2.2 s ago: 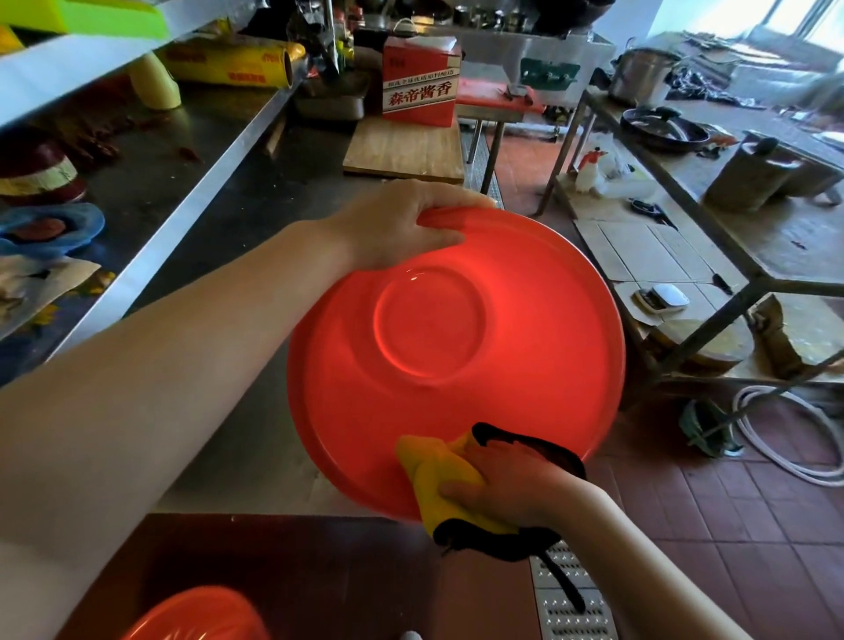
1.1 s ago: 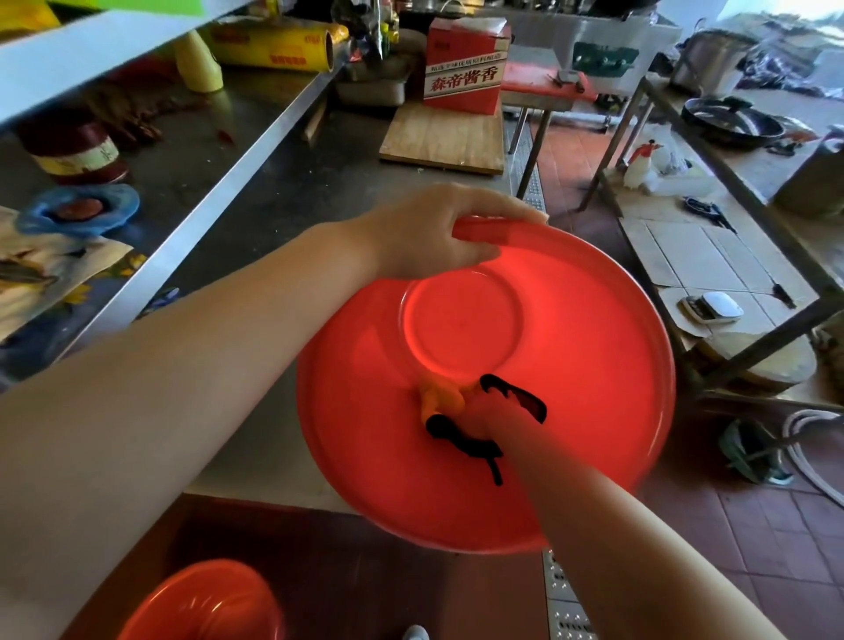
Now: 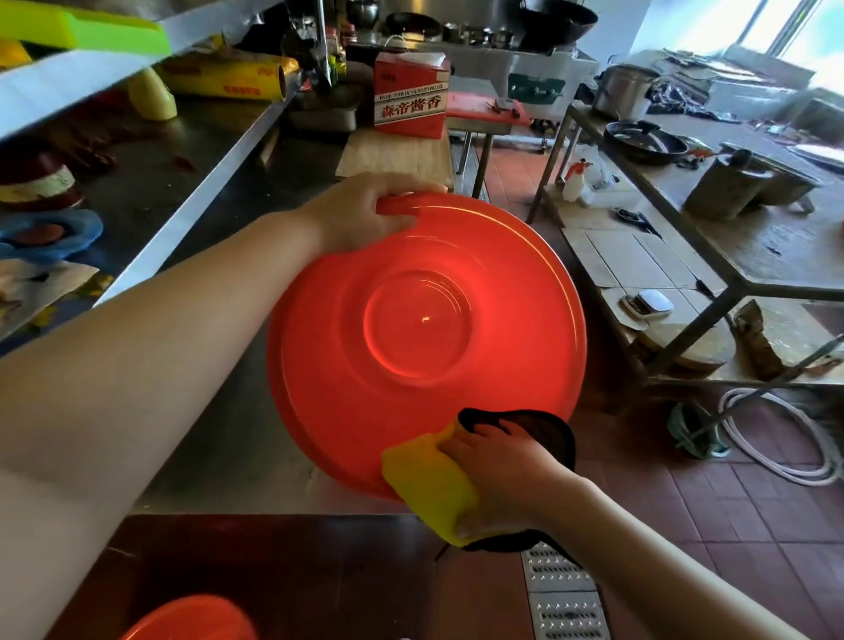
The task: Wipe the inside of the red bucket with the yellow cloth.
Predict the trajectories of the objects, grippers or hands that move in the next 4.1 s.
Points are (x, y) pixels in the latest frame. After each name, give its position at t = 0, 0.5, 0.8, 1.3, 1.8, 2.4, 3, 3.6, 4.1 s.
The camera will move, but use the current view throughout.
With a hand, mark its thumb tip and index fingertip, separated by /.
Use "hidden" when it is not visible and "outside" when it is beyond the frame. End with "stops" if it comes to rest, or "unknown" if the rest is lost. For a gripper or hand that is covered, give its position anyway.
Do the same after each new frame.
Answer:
red plastic bucket: (426, 344) (430, 336) (442, 329) (429, 317) (439, 324) (447, 327) (438, 323) (423, 323) (424, 321)
yellow cloth with black trim: (459, 483) (458, 460) (456, 454) (432, 461) (419, 426) (416, 395) (416, 400) (441, 465) (440, 421)
left hand: (416, 222)/(444, 188) (424, 213)/(441, 172) (366, 258)/(362, 191) (335, 241)/(348, 176) (360, 234)/(388, 175) (385, 238)/(409, 187) (352, 237)/(381, 178) (335, 235)/(361, 176) (323, 240)/(347, 176)
right hand: (456, 529)/(437, 441) (446, 508)/(444, 442) (427, 506)/(447, 449) (405, 488)/(410, 422) (389, 390)/(421, 421) (396, 377)/(425, 383) (373, 365)/(394, 375) (413, 451)/(433, 440) (408, 396)/(443, 406)

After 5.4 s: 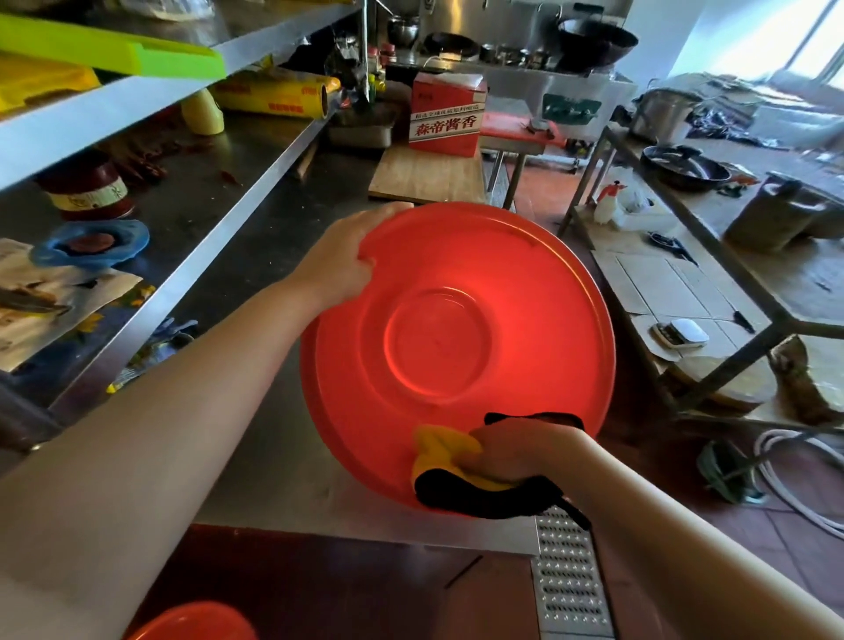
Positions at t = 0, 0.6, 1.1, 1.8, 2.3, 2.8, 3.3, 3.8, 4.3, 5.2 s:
red plastic bucket: (456, 355) (442, 334) (482, 312) (471, 324) (488, 353) (490, 352) (474, 356) (481, 358) (488, 364) (496, 381)
yellow cloth with black trim: (477, 468) (490, 451) (470, 424) (450, 425) (440, 426) (435, 421) (456, 466) (464, 469) (468, 436) (465, 483)
left hand: (372, 259)/(408, 205) (354, 248)/(383, 191) (391, 293)/(363, 228) (366, 279)/(360, 216) (376, 286)/(383, 220) (369, 292)/(380, 224) (352, 299)/(356, 231) (372, 290)/(385, 225) (374, 289)/(391, 225) (430, 274)/(472, 218)
right hand: (449, 458)/(467, 457) (507, 503)/(495, 451) (469, 464)/(470, 423) (424, 391)/(448, 419) (449, 421)/(455, 397) (403, 422)/(441, 430) (434, 464)/(441, 456) (442, 446)/(454, 451) (456, 409)/(470, 402) (444, 460)/(457, 463)

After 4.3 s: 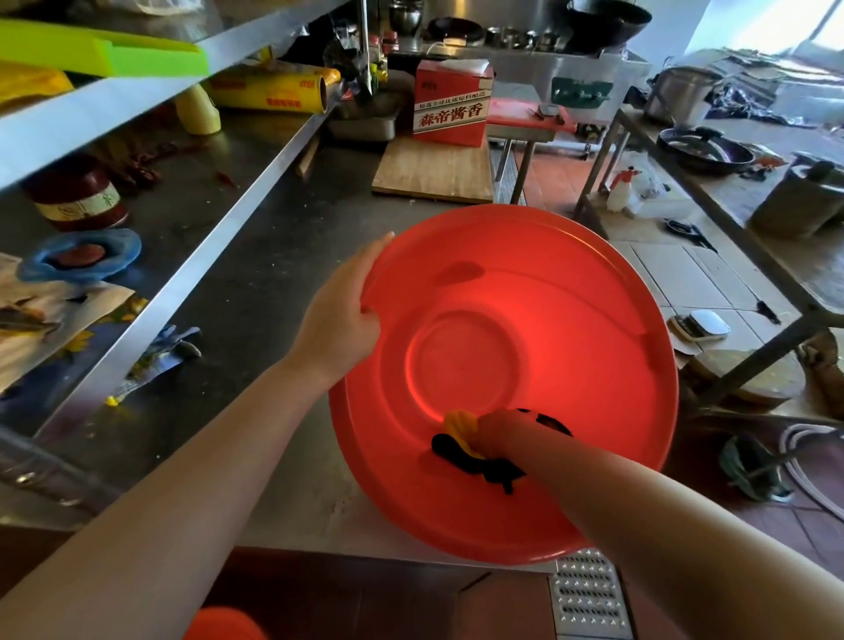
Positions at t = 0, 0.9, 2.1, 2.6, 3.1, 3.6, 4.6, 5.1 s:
red plastic bucket: (498, 380) (508, 399) (499, 455) (501, 461) (485, 465) (467, 451) (490, 491) (474, 466)
yellow cloth with black trim: (479, 449) (476, 504) (452, 490) (450, 469) (445, 547) (451, 578) (458, 482) (494, 548)
left hand: (374, 300)/(390, 231) (433, 284)/(479, 222) (472, 306)/(557, 257) (478, 312)/(553, 267) (482, 309)/(550, 267) (444, 290)/(514, 244) (496, 332)/(573, 298) (463, 303)/(542, 262)
right hand: (466, 421)/(480, 411) (453, 481)/(468, 480) (442, 474)/(460, 468) (447, 454)/(457, 439) (425, 542)/(445, 532) (425, 566)/(455, 562) (449, 474)/(464, 458) (475, 538)/(499, 528)

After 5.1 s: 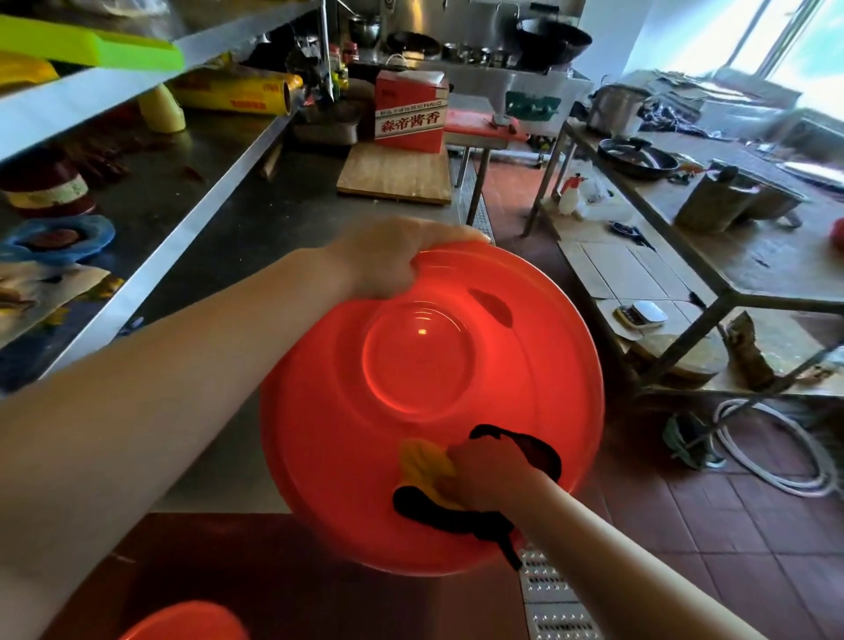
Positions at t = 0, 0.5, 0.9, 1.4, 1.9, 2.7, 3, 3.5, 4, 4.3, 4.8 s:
red plastic bucket: (431, 400) (410, 365) (405, 331) (444, 295) (450, 291) (451, 292) (443, 292) (415, 291) (389, 284) (379, 281) (365, 268)
yellow cloth with black trim: (454, 484) (467, 463) (465, 409) (475, 360) (456, 317) (451, 317) (436, 323) (423, 327) (426, 320) (412, 320) (355, 309)
left hand: (417, 263)/(480, 228) (365, 241)/(420, 193) (359, 223)/(392, 169) (402, 233)/(410, 184) (411, 281)/(403, 281) (388, 294)/(390, 316) (371, 272)/(372, 307) (331, 264)/(334, 300) (298, 247)/(293, 282) (286, 242)/(286, 276) (318, 278)/(325, 294)
right hand: (437, 476)/(459, 470) (443, 457)/(471, 439) (460, 413)/(466, 379) (476, 352)/(491, 346) (467, 306)/(484, 309) (457, 318)/(477, 304) (436, 347)/(454, 294) (429, 355)/(436, 299) (436, 346)/(442, 291) (413, 343)/(428, 295) (348, 333)/(383, 299)

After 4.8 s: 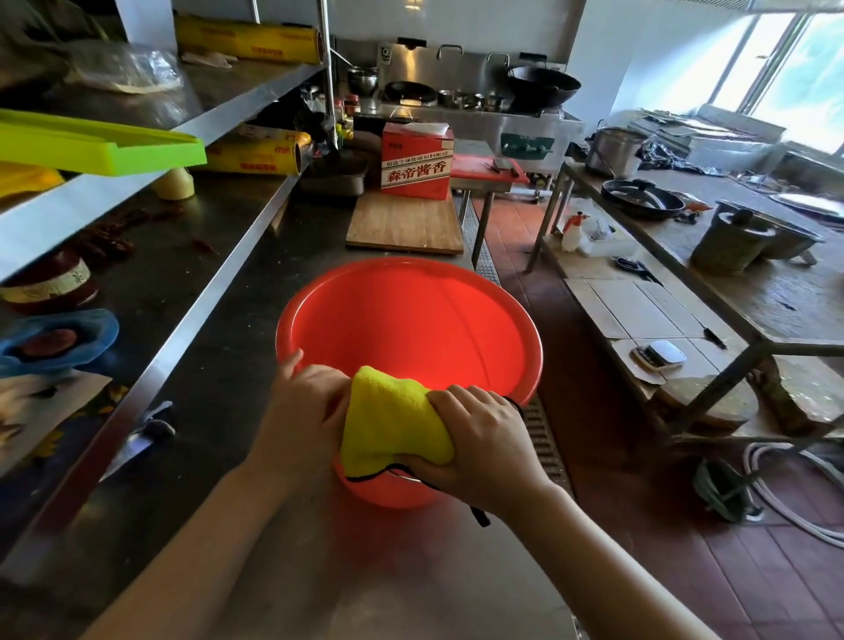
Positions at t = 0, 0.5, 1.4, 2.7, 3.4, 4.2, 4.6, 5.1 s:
red plastic bucket: (407, 372) (404, 373) (432, 378) (443, 367) (435, 374) (436, 368) (447, 368) (448, 368)
yellow cloth with black trim: (400, 425) (414, 425) (483, 428) (458, 425) (503, 414) (472, 419) (438, 422) (474, 419)
left hand: (355, 386)/(359, 398) (357, 376)/(345, 414) (335, 345)/(328, 385) (375, 363)/(374, 406) (346, 341)/(328, 381) (392, 379)/(389, 402) (388, 397)/(383, 412) (363, 364)/(369, 400)
right hand: (394, 458)/(430, 409) (410, 460)/(440, 402) (488, 460)/(496, 395) (467, 458)/(479, 396) (510, 442)/(509, 376) (474, 450)/(490, 392) (441, 456)/(472, 412) (480, 449)/(496, 394)

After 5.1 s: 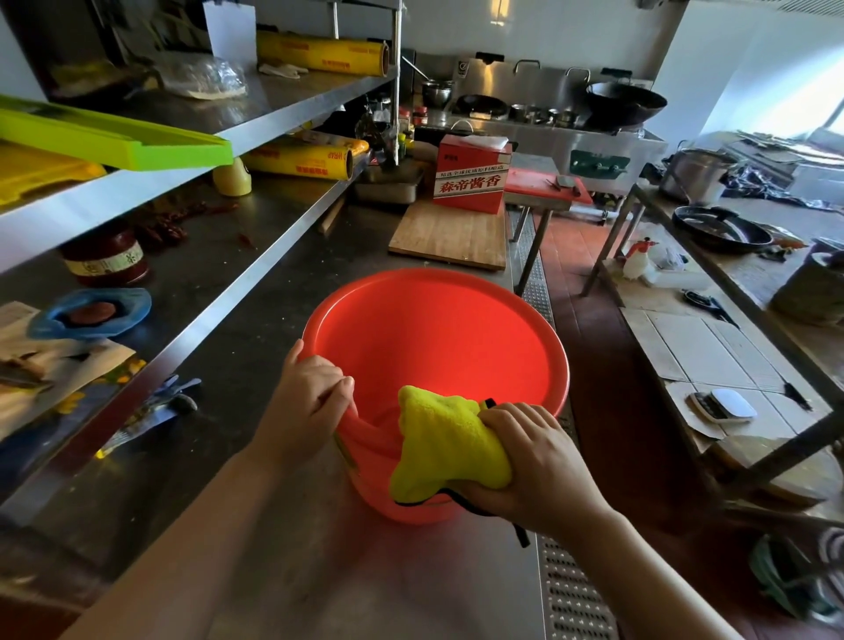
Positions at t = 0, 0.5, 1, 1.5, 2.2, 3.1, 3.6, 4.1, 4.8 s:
red plastic bucket: (431, 388) (424, 387) (428, 390) (436, 389) (440, 399) stops
yellow cloth with black trim: (450, 446) (483, 440) (491, 440) (420, 442) (494, 459) (474, 458) (421, 457) (491, 474) (491, 468)
left hand: (347, 371)/(349, 408) (329, 350)/(323, 388) (331, 342)/(325, 378) (381, 403)/(388, 408) (357, 365)/(353, 408) (370, 377)/(374, 414) (379, 409)/(370, 434) (357, 372)/(353, 416) (358, 363)/(357, 405)
right hand: (448, 479)/(479, 423) (485, 476)/(496, 413) (495, 469)/(503, 410) (421, 476)/(452, 437) (502, 501)/(513, 430) (479, 493)/(499, 437) (418, 501)/(457, 454) (496, 514)/(510, 443) (490, 500)/(510, 436)

